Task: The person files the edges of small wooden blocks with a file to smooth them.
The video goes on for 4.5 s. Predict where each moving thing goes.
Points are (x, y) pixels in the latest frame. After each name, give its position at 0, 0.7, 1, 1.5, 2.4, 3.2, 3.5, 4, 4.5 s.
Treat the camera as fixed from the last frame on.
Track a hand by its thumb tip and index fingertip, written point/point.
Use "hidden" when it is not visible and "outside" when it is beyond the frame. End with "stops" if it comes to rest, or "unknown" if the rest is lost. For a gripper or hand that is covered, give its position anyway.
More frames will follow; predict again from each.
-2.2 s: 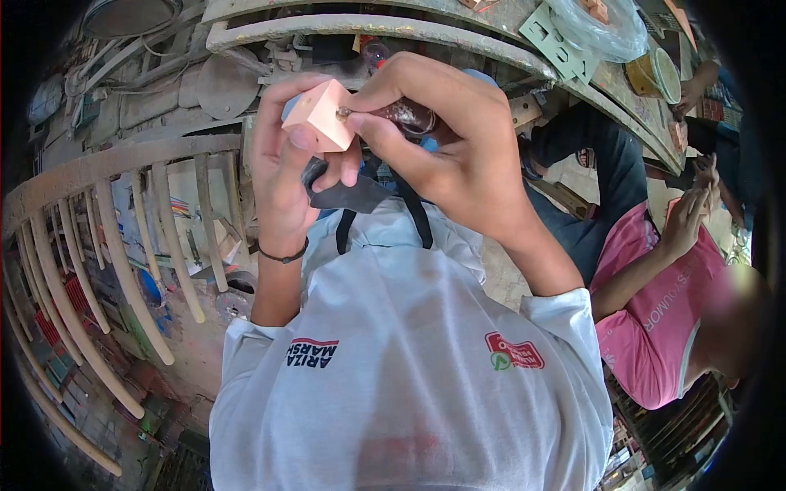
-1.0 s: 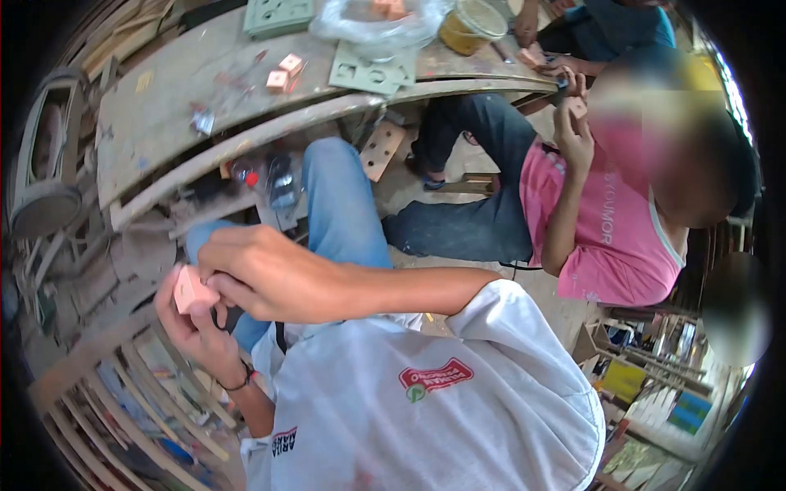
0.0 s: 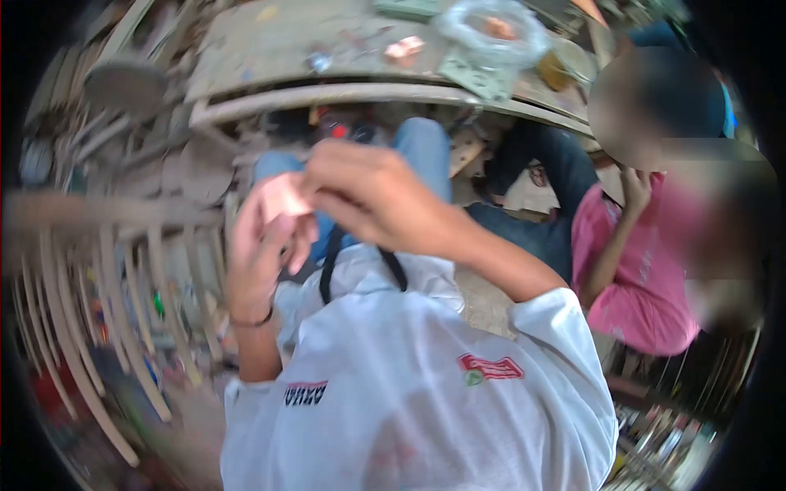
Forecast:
small wooden cube with holes: (286, 196) (289, 204) (283, 205) (285, 201) (286, 201) (297, 197) (300, 184) (290, 186) (302, 191)
small metal file tool: hidden (322, 192) (330, 184) (331, 181) (314, 194) hidden hidden (311, 175) (321, 168)
dark sandpaper strip: (308, 258) (292, 274) (287, 258) hidden hidden (296, 275) (304, 256) (297, 259) (290, 263)
left hand: (283, 203)/(298, 181) (265, 191)/(318, 196) (288, 205)/(296, 193) (293, 204)/(296, 189) (302, 205)/(298, 189) (269, 169)/(315, 204) (272, 165)/(325, 191) (273, 165)/(314, 177) (288, 162)/(322, 211)
right hand: (320, 203)/(319, 192) (321, 202)/(313, 185) (321, 199)/(316, 189) (320, 195)/(312, 183) (327, 198)/(320, 186) (324, 202)/(316, 195) (324, 181)/(316, 168) (328, 181)/(316, 171) (347, 196)/(330, 187)

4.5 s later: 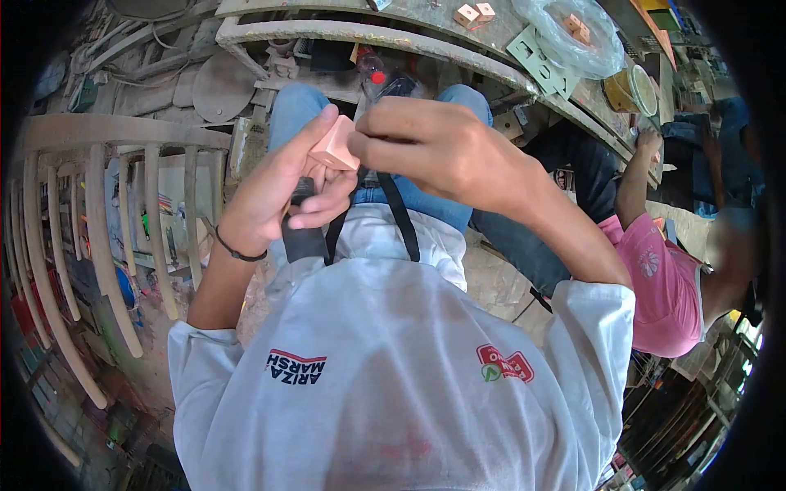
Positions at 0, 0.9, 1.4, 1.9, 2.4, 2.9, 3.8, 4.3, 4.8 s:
small wooden cube with holes: (336, 145) (330, 132) (329, 139) (324, 141) (321, 139) (338, 204) (320, 139) (310, 127) (273, 155)
small metal file tool: (369, 123) (396, 113) (374, 124) (391, 125) (348, 128) (362, 114) (384, 92) (403, 97) (425, 134)
dark sandpaper strip: (303, 231) (315, 198) (322, 212) (320, 208) (318, 204) (313, 278) (326, 193) (316, 191) (280, 211)
left hand: (326, 104)/(355, 175) (313, 117)/(357, 124) (292, 122)/(364, 128) (320, 158)/(344, 120) (293, 127)/(352, 140) (336, 163)/(357, 234) (278, 111)/(346, 135) (250, 110)/(334, 119) (213, 153)/(305, 137)
right hand: (392, 165)/(377, 151) (383, 117)/(365, 104) (384, 134)/(368, 118) (380, 142)/(370, 128) (376, 139)/(366, 123) (382, 230)/(381, 215) (361, 99)/(353, 80) (396, 97)/(387, 81) (420, 135)/(416, 124)

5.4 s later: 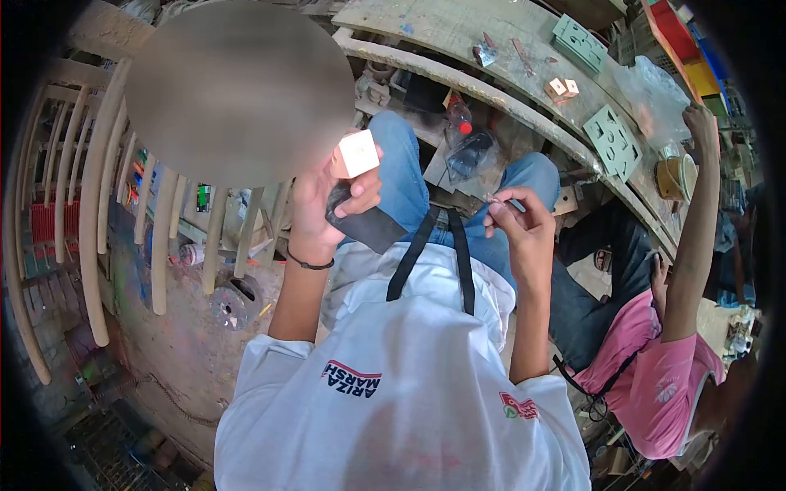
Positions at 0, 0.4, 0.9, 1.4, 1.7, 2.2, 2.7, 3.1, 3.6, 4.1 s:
small wooden cube with holes: (355, 155) (394, 193) (425, 242) (417, 227) (417, 223) (417, 228) (415, 223) (419, 223) (424, 218) (425, 218)
small metal file tool: (502, 203) (473, 221) (464, 222) (456, 224) (456, 225) (455, 231) (447, 226) (442, 225) (451, 224) (449, 219)
dark sandpaper strip: (365, 223) (387, 246) (420, 276) (420, 264) (421, 257) (423, 260) (424, 257) (421, 261) hidden hidden
left hand: (317, 144)/(379, 147) (369, 175)/(403, 182) (440, 232)/(434, 236) (439, 219)/(436, 222) (435, 215)/(433, 212) (434, 219)/(432, 217) (434, 217)/(430, 222) (439, 222)/(438, 224) (442, 220)/(441, 223) (444, 218)/(446, 222)
right hand: (497, 205)/(496, 196) (471, 221)/(468, 211) (452, 236)/(450, 231) (455, 223)/(453, 215) (450, 226)/(451, 216) (453, 231)/(452, 220) (449, 235)/(448, 218) (449, 233)/(444, 218) (458, 224)/(448, 219) (455, 223)/(450, 218)

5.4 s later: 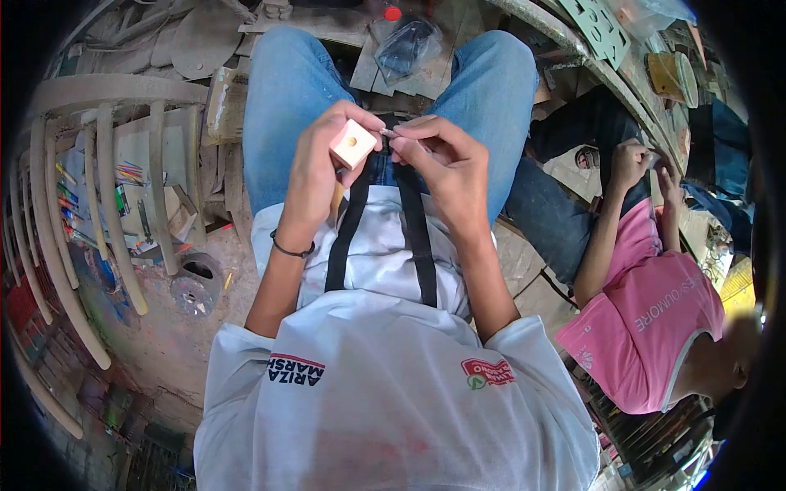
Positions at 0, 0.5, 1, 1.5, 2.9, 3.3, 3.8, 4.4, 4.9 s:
small wooden cube with holes: (352, 144) (345, 136) (350, 140) (337, 155) (345, 143) (351, 169) (350, 146) (331, 149) (330, 160)
small metal file tool: (395, 135) (397, 141) (386, 141) (377, 162) (388, 152) (384, 145) (377, 136) (384, 152) (380, 164)
dark sandpaper strip: (338, 199) (336, 207) (338, 206) (341, 214) (345, 209) (328, 243) (292, 237) (342, 218) (325, 228)
left hand: (347, 117)/(378, 130) (313, 102)/(361, 124) (325, 113)/(356, 128) (318, 131)/(348, 141) (333, 123)/(339, 139) (341, 135)/(355, 165) (338, 118)/(349, 176) (307, 112)/(343, 140) (342, 165)/(332, 154)
right hand: (398, 145)/(397, 134) (403, 154)/(406, 144) (394, 152)/(398, 145) (388, 177)/(389, 166) (377, 155)/(380, 148) (389, 204)/(373, 190) (394, 141)/(390, 130) (372, 154)/(373, 151) (370, 170)/(375, 163)

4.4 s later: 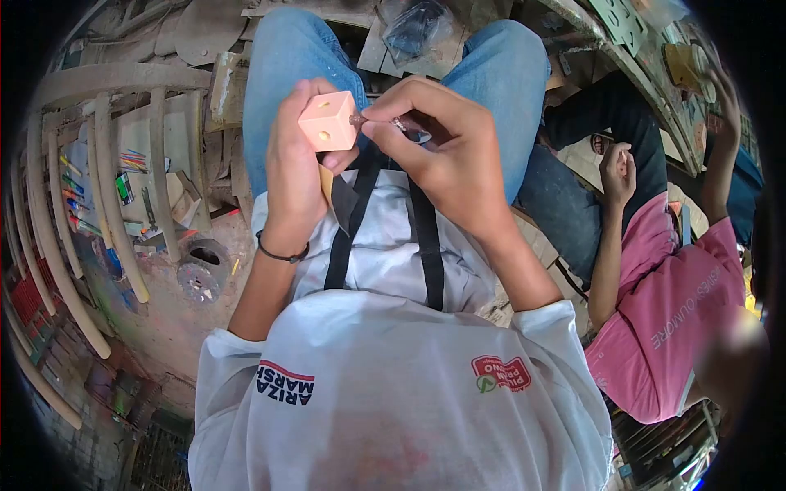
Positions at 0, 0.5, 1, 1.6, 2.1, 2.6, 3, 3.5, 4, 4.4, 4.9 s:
small wooden cube with holes: (329, 122) (329, 135) (327, 165) (301, 115) (325, 108) (342, 123) (333, 130) (344, 133) (343, 134) (338, 133) (345, 170)
small metal file tool: (388, 124) (383, 136) (374, 128) (363, 119) (366, 125) (377, 123) (369, 130) (371, 134) (369, 135) (393, 130) (388, 130)
dark sandpaper strip: (341, 198) (324, 209) (283, 254) (297, 214) (329, 206) (339, 213) (343, 208) (344, 206) (345, 204) (346, 203) (322, 245)
left hand: (301, 81)/(343, 111) (343, 140)/(333, 128) (339, 129)/(323, 174) (283, 81)/(323, 119) (292, 74)/(338, 109) (316, 91)/(348, 112) (304, 107)/(324, 122) (327, 111)/(331, 118) (322, 110)/(336, 122) (313, 102)/(329, 126) (353, 138)/(353, 171)
right hand: (375, 126)/(376, 122) (372, 143)/(377, 135) (373, 206)/(361, 191) (363, 131)/(364, 119) (372, 134)/(371, 121) (384, 130)/(386, 118) (369, 136)/(372, 131) (380, 137)/(382, 135) (373, 139)/(373, 138) (375, 134)/(375, 130) (381, 214)/(377, 194)

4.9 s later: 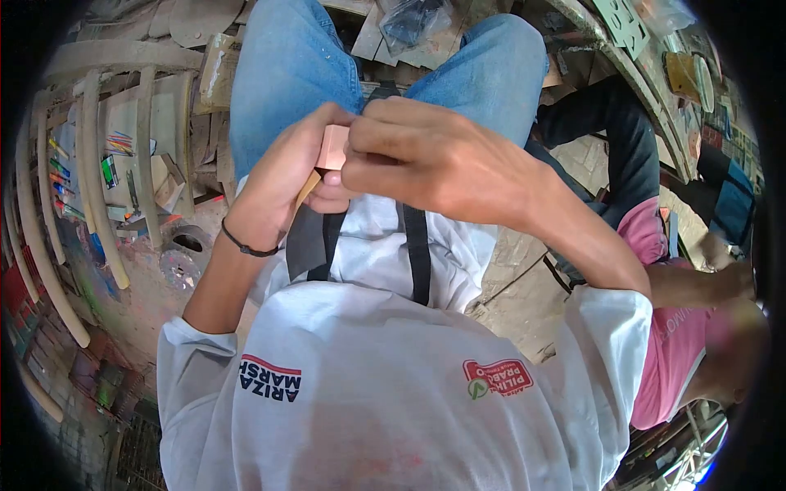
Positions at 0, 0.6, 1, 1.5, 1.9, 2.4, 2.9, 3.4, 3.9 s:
small wooden cube with holes: (334, 147) (319, 104) (312, 116) (300, 109) (303, 114) (320, 125) (317, 125) (313, 112) (334, 117)
small metal file tool: (382, 105) (376, 104) hidden hidden hidden (381, 122) hidden hidden hidden
dark sandpaper strip: (306, 227) (308, 191) (319, 198) (323, 177) (328, 182) (337, 184) (334, 189) (323, 190) (344, 200)
left hand: (345, 115)/(343, 149) (311, 73)/(323, 96) (303, 90)/(317, 106) (289, 85)/(304, 91) (299, 90)/(309, 86) (314, 107)/(320, 99) (313, 104)/(322, 98) (301, 77)/(318, 88) (330, 70)/(337, 95)
right hand: (370, 193)/(367, 170) (360, 106)/(361, 102) (367, 136)/(373, 128) (353, 120)/(358, 107) (359, 118)/(363, 111) (360, 127)/(368, 121) (363, 131)/(368, 127) (355, 144)/(370, 115) (374, 150)/(385, 121)

